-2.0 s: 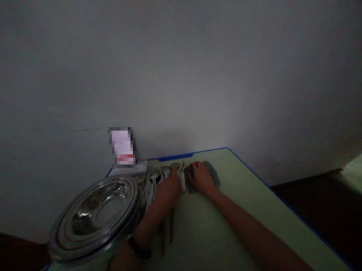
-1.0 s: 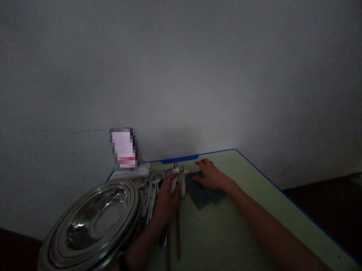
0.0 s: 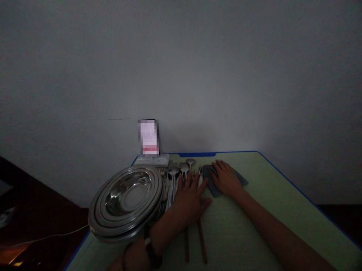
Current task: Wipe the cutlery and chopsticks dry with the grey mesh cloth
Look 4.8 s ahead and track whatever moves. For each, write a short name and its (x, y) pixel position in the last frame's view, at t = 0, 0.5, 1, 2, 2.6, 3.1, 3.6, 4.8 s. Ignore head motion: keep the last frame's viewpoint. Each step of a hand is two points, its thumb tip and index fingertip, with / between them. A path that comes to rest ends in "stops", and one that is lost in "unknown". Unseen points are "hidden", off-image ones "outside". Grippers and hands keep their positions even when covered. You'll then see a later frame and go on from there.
grey mesh cloth: (223, 180) (223, 180) (223, 180) (224, 183) (230, 180) (228, 179) (227, 179) (233, 184)
left hand: (209, 199)/(208, 180) (205, 188)/(206, 176) (203, 188)/(205, 175) (200, 180)/(200, 168) (201, 182)/(206, 174) (203, 183)/(207, 177) (218, 199)/(221, 187) (211, 190)/(213, 180)
right hand: (212, 171)/(213, 163) (211, 171)/(212, 163) (212, 171)/(212, 164) (216, 169)/(214, 164) (225, 158)/(223, 164) (237, 169)/(240, 161) (234, 167)/(231, 164) (248, 164)/(247, 157)

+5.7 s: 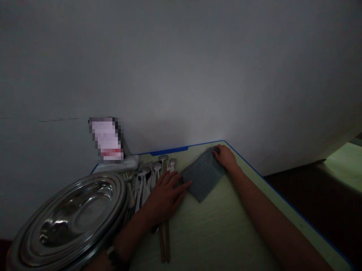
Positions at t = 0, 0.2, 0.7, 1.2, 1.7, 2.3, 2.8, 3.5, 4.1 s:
grey mesh cloth: (203, 175) (204, 171) (202, 173) (206, 167) (204, 171) (199, 172) (202, 171) (201, 171) (201, 174)
left hand: (182, 193)/(192, 182) (183, 192)/(190, 181) (182, 190)/(187, 183) (181, 190)/(186, 186) (180, 190)/(184, 185) (176, 188)/(184, 177) (176, 187)/(181, 181) (187, 198)/(191, 198) (186, 195)/(187, 188)
right hand: (214, 150)/(215, 149) (219, 145)/(219, 145) (202, 157)/(200, 156) (187, 185)/(195, 188) (192, 174)/(194, 175) (207, 159)/(205, 155) (225, 157)/(225, 157) (223, 159)/(221, 155) (192, 160)/(195, 156)

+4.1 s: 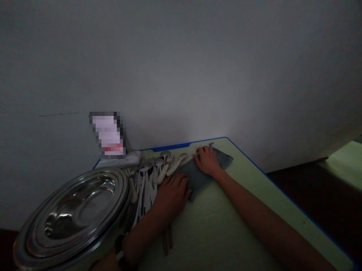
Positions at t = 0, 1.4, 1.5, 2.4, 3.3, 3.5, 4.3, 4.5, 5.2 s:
grey mesh cloth: (203, 170) (203, 184) (203, 184) (204, 180) (180, 153) (180, 155) (204, 141) (203, 143) (207, 129)
white-handled fork: (176, 164) (176, 164) (176, 164) (176, 164) (176, 164) (176, 164) (176, 164) (176, 164) (138, 134)
left hand: (188, 190)/(189, 184) (188, 190)/(194, 184) (188, 192)/(193, 183) (191, 176)/(188, 170) (164, 147)/(164, 138) (162, 144)/(162, 142) (170, 168)/(168, 166) (174, 170)/(171, 168) (146, 147)/(145, 157)
right hand: (194, 156)/(197, 152) (208, 165)/(216, 167) (208, 172)/(219, 174) (210, 170)/(214, 171) (201, 148)/(193, 135) (199, 138)/(197, 138) (204, 129)/(207, 130) (202, 131)/(205, 132) (214, 116)/(213, 114)

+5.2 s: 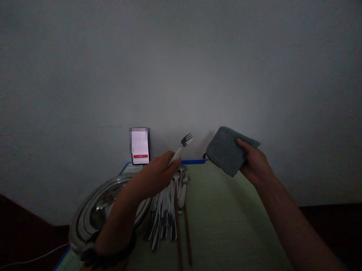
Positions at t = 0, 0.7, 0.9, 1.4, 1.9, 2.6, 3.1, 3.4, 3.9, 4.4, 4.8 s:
grey mesh cloth: (228, 151) (212, 169) (208, 169) (213, 184) (210, 167) (213, 145) (199, 152) (200, 151) (210, 161) (214, 169) (215, 170)
white-handled fork: (179, 151) (183, 166) (184, 168) (186, 171) (188, 165) (184, 152) (192, 159) (190, 160) (190, 167) (192, 173) (194, 172)
left hand: (181, 161)/(177, 168) (191, 168)/(187, 172) (190, 171)/(186, 172) (192, 176)/(186, 177) (188, 168)/(179, 175) (177, 158)/(172, 170) (195, 162)/(189, 171) (194, 163)/(186, 178) (194, 174)/(177, 190) (195, 180)/(181, 194) (197, 181)/(183, 194)
right hand: (236, 141)/(234, 138) (215, 161)/(206, 171) (210, 160)/(200, 150) (205, 171)/(198, 170) (211, 157)/(206, 162) (225, 135)/(214, 133) (208, 143)/(201, 143) (203, 147)/(200, 147) (208, 158)/(204, 161) (210, 170)/(205, 167) (209, 168)/(205, 167)

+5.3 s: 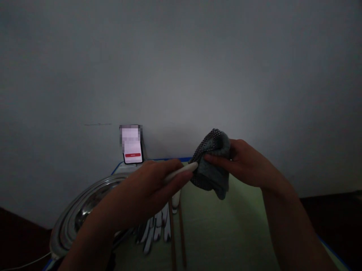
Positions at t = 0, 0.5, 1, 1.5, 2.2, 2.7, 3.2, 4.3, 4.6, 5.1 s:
grey mesh cloth: (212, 163) (214, 150) (215, 148) (211, 152) (207, 177) (213, 186) (208, 179) (208, 175) (203, 171) (198, 174)
white-handled fork: (187, 169) (188, 152) (182, 147) (182, 151) (179, 157) (176, 167) (180, 175) (175, 173) stops
left hand: (191, 175)/(185, 187) (180, 167)/(184, 148) (173, 155)/(173, 142) (175, 156)/(177, 146) (176, 159)/(179, 152) (180, 173)/(175, 168) (181, 180)/(178, 186) (180, 176)/(181, 176) (180, 177)/(175, 188) (181, 174)/(176, 185)
right hand: (206, 160)/(204, 161) (212, 140)/(208, 144) (214, 140)/(212, 139) (210, 141)/(209, 154) (194, 171)/(197, 174) (194, 183)/(197, 181) (195, 171)/(200, 173) (194, 165)/(196, 169) (197, 157)/(199, 170) (193, 164)/(193, 172)

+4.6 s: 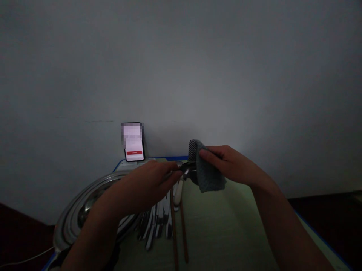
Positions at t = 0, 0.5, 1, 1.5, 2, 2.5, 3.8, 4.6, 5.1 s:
grey mesh cloth: (206, 167) (201, 170) (210, 179) (207, 176) (208, 176) (208, 176) (213, 181) (212, 180) (203, 152)
white-handled fork: (180, 168) (178, 168) (180, 169) (181, 167) (180, 167) (180, 167) (183, 165) (182, 166) (179, 160)
left hand: (184, 173)/(177, 184) (184, 170)/(179, 181) (187, 173)/(180, 182) (185, 174)/(178, 184) (184, 174)/(176, 185) (180, 171)/(182, 173) (185, 168)/(183, 169) (183, 168)/(179, 172) (177, 167)/(178, 175)
right hand: (200, 153)/(201, 166) (196, 161)/(196, 169) (196, 166)/(203, 172) (201, 166)/(201, 171) (200, 166)/(205, 171) (199, 167)/(202, 170) (199, 155)/(201, 167) (203, 165)/(201, 169) (207, 146)/(199, 147)

